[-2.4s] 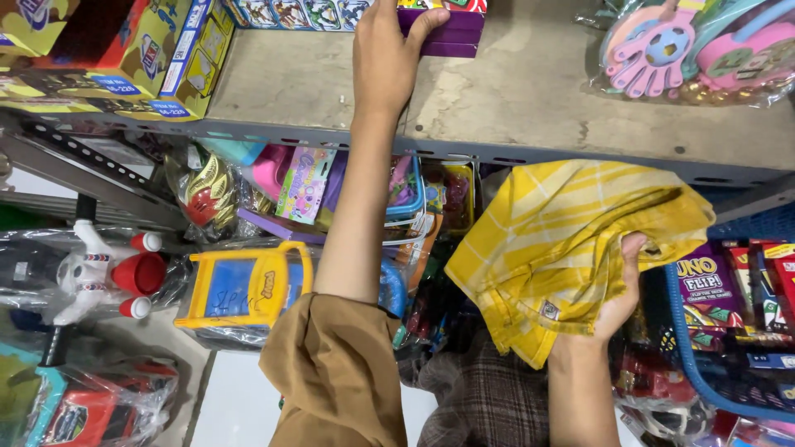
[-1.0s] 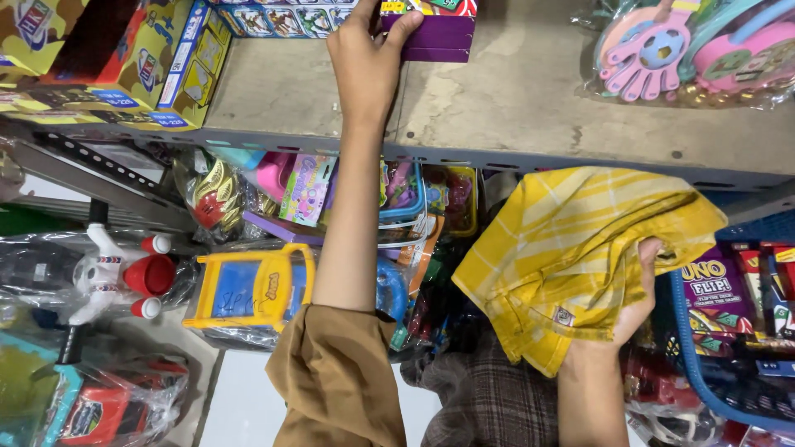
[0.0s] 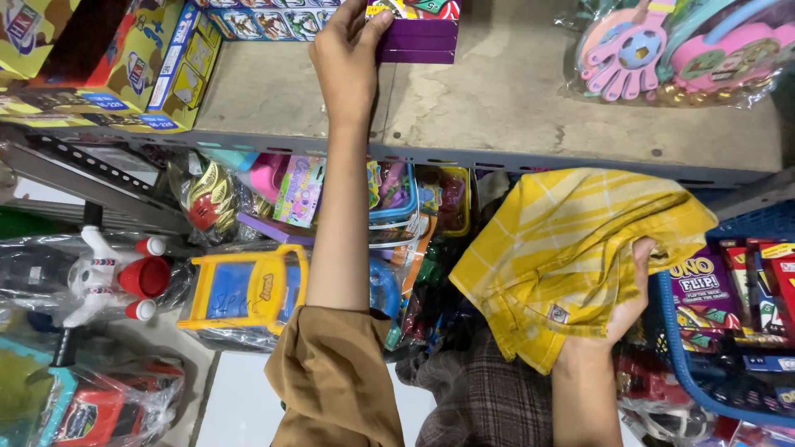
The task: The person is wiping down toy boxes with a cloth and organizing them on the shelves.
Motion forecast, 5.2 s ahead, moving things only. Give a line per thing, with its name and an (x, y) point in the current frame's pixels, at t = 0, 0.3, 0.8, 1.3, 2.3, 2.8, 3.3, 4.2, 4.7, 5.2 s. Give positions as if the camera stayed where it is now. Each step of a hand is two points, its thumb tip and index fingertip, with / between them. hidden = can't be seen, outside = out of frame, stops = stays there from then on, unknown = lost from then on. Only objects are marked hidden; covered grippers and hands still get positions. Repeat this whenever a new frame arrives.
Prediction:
yellow checked cloth: (576, 255) (564, 257) (554, 249) outside outside outside (765, 428) outside outside outside
purple UNO Flip box: (702, 289) (702, 289) (702, 289) (702, 289) (714, 324) outside (705, 349) (751, 352) hidden hidden
left hand: (386, 12)/outside (375, 8)/outside (599, 257)/(577, 199) (787, 354)/(759, 319) (734, 394)/(746, 297) outside (721, 365)/(752, 362) (745, 381)/(777, 384) (745, 384)/(772, 389) (765, 407)/(776, 395)
right hand: (656, 246)/(615, 204) (634, 233)/(594, 193) (616, 245)/(578, 218) outside outside outside (793, 425)/outside outside outside outside

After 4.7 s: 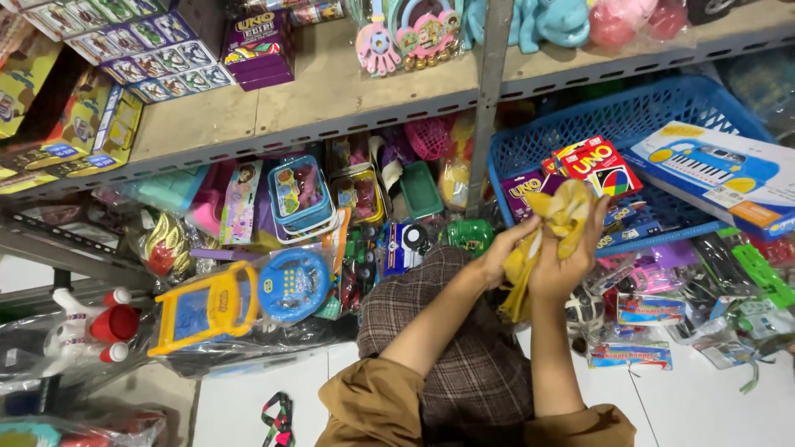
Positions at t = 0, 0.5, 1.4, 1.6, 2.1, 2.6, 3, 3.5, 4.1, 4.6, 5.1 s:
yellow checked cloth: (553, 230) (548, 228) (568, 231) (562, 228) (540, 227) (545, 228) (572, 227) (610, 226) (631, 243) (646, 248) (611, 238)
purple UNO Flip box: hidden hidden hidden hidden hidden hidden hidden (546, 252) (568, 272) (580, 259) (558, 242)
left hand: (533, 218)/(559, 221) (535, 221)/(556, 220) (546, 224)/(569, 227) (540, 229)/(565, 233) (536, 226)/(557, 225) (534, 232)/(550, 226) (537, 233)/(553, 227) (550, 222)/(579, 227) (591, 244)/(613, 244) (578, 236)/(609, 241) (547, 226)/(580, 228)
right hand: (549, 219)/(584, 190) (554, 215)/(589, 188) (563, 224)/(582, 206) (557, 223)/(584, 202) (535, 228)/(559, 203) (541, 233)/(570, 204) (563, 233)/(590, 205) (602, 221)/(624, 200) (631, 232)/(649, 219) (639, 241)/(663, 222) (599, 238)/(637, 208)

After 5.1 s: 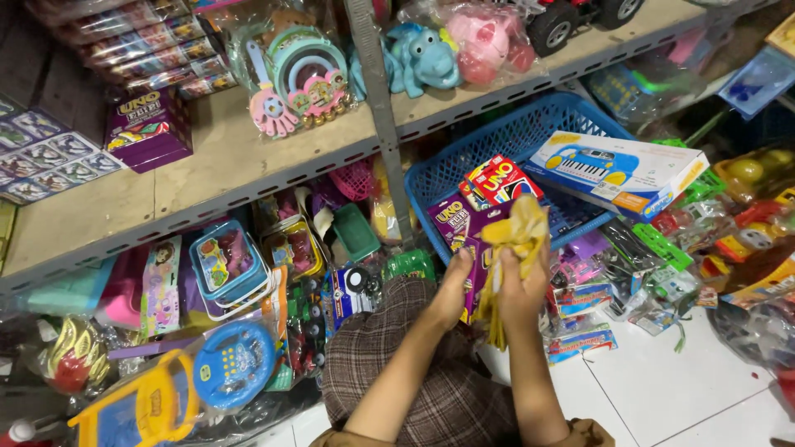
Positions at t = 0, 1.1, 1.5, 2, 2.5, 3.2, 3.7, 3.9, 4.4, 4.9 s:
yellow checked cloth: (513, 246) (475, 249) (512, 248) (510, 251) (498, 250) (522, 251) (494, 250) (528, 250) (494, 251) (474, 250)
purple UNO Flip box: (482, 255) (484, 257) (485, 258) (479, 262) (473, 251) (490, 259) (466, 239) (492, 262) (470, 237) (455, 208)
left hand: (461, 246)/(492, 239) (436, 242)/(474, 237) (473, 248)/(501, 241) (464, 246)/(498, 241) (461, 239)/(493, 235) (470, 249)/(500, 244) (448, 241)/(482, 235) (479, 249)/(506, 245) (447, 240)/(480, 233) (424, 226)/(457, 216)
right hand: (503, 249)/(526, 215) (462, 273)/(483, 224) (506, 251)/(530, 217) (509, 248)/(532, 212) (493, 259)/(504, 233) (516, 253)/(532, 225) (494, 257)/(521, 216) (524, 248)/(546, 215) (493, 254)/(518, 216) (460, 266)/(471, 226)

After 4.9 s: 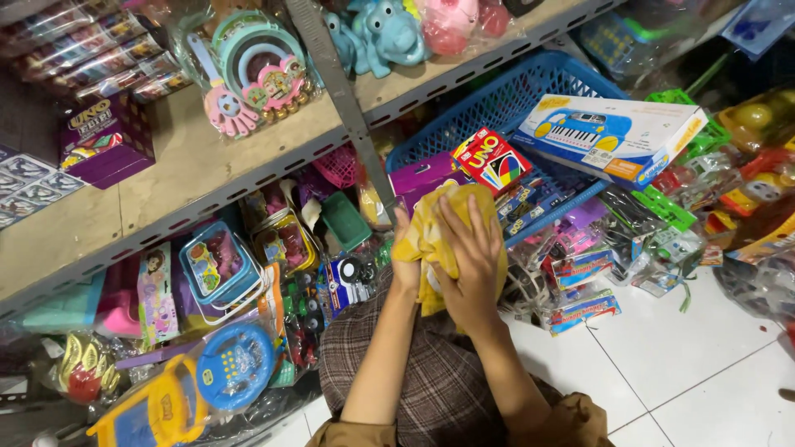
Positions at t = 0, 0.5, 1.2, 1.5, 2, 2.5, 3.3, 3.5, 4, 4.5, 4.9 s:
yellow checked cloth: (445, 236) (482, 234) (463, 233) (431, 242) (449, 238) (453, 241) (448, 241) (455, 238) (454, 248) (459, 243) (466, 237)
purple UNO Flip box: (429, 189) (454, 254) (446, 265) (420, 196) (435, 189) (428, 196) (424, 244) hidden hidden hidden (440, 255)
left hand: (397, 211)/(433, 197) (447, 227)/(476, 220) (431, 225)/(467, 220) (392, 217)/(433, 208) (413, 229)/(435, 214) (414, 236)/(439, 218) (407, 227)/(445, 213) (424, 237)/(450, 223) (444, 247)/(452, 228) (428, 236)/(455, 223) (420, 233)/(451, 229)
right hand: (431, 253)/(440, 211) (474, 232)/(502, 193) (459, 235)/(483, 193) (424, 256)/(442, 205) (422, 260)/(429, 212) (430, 257)/(437, 211) (436, 247)/(435, 206) (426, 244)/(427, 208) (421, 249)/(431, 221) (434, 236)/(443, 214) (453, 219)/(465, 198)

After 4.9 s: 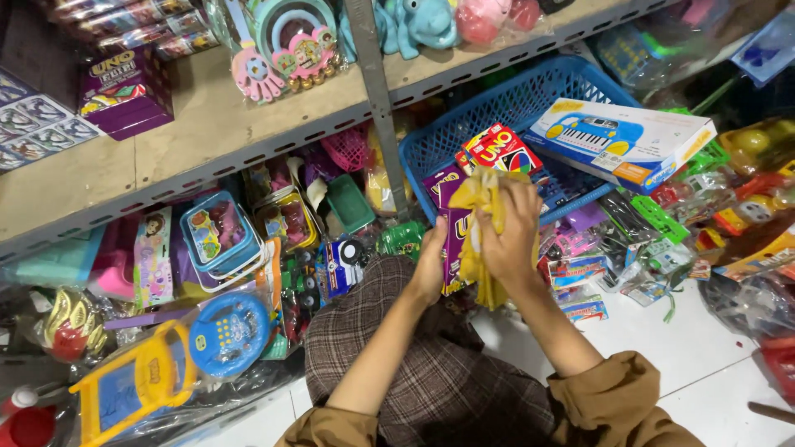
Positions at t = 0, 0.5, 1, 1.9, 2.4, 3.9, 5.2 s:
yellow checked cloth: (488, 223) (464, 223) (525, 215) (454, 239) (491, 226) (482, 218) (504, 217)
purple UNO Flip box: (456, 242) (470, 244) (485, 246) (434, 272) (470, 272) (476, 276) (492, 274)
left hand: (439, 218)/(469, 218) (448, 246)/(457, 224) (459, 225)/(475, 219) (445, 227)/(472, 207) (471, 232)/(497, 228) (479, 242)/(504, 246) (495, 249)/(511, 240)
right hand: (477, 204)/(491, 185) (431, 251)/(434, 212) (527, 197)/(513, 192) (451, 243)/(453, 208) (501, 203)/(496, 185) (491, 203)/(495, 188) (518, 208)/(510, 189)

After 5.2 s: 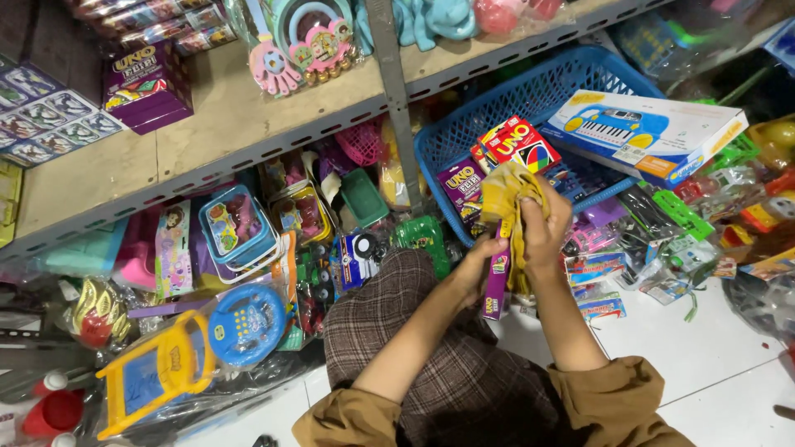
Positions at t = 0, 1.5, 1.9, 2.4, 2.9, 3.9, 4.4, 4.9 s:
yellow checked cloth: (512, 209) (434, 266) (456, 233) (510, 298) (566, 292) (564, 323) (561, 331) (557, 326)
purple UNO Flip box: (498, 267) (446, 212) (453, 286) (468, 214) (505, 229) (501, 257) (513, 254) (514, 255)
left hand: (502, 241)/(518, 232) (414, 205)/(466, 184) (449, 215)/(468, 189) (494, 240)/(444, 161) (514, 265)/(489, 203) (517, 292)/(491, 226) (519, 292)/(504, 228) (517, 290)/(508, 240)
right hand: (526, 200)/(519, 180) (445, 284)/(442, 248) (468, 245)/(475, 197) (529, 260)/(519, 247) (532, 247)/(533, 201) (544, 267)/(518, 249) (539, 272)/(534, 241) (535, 273)/(543, 238)

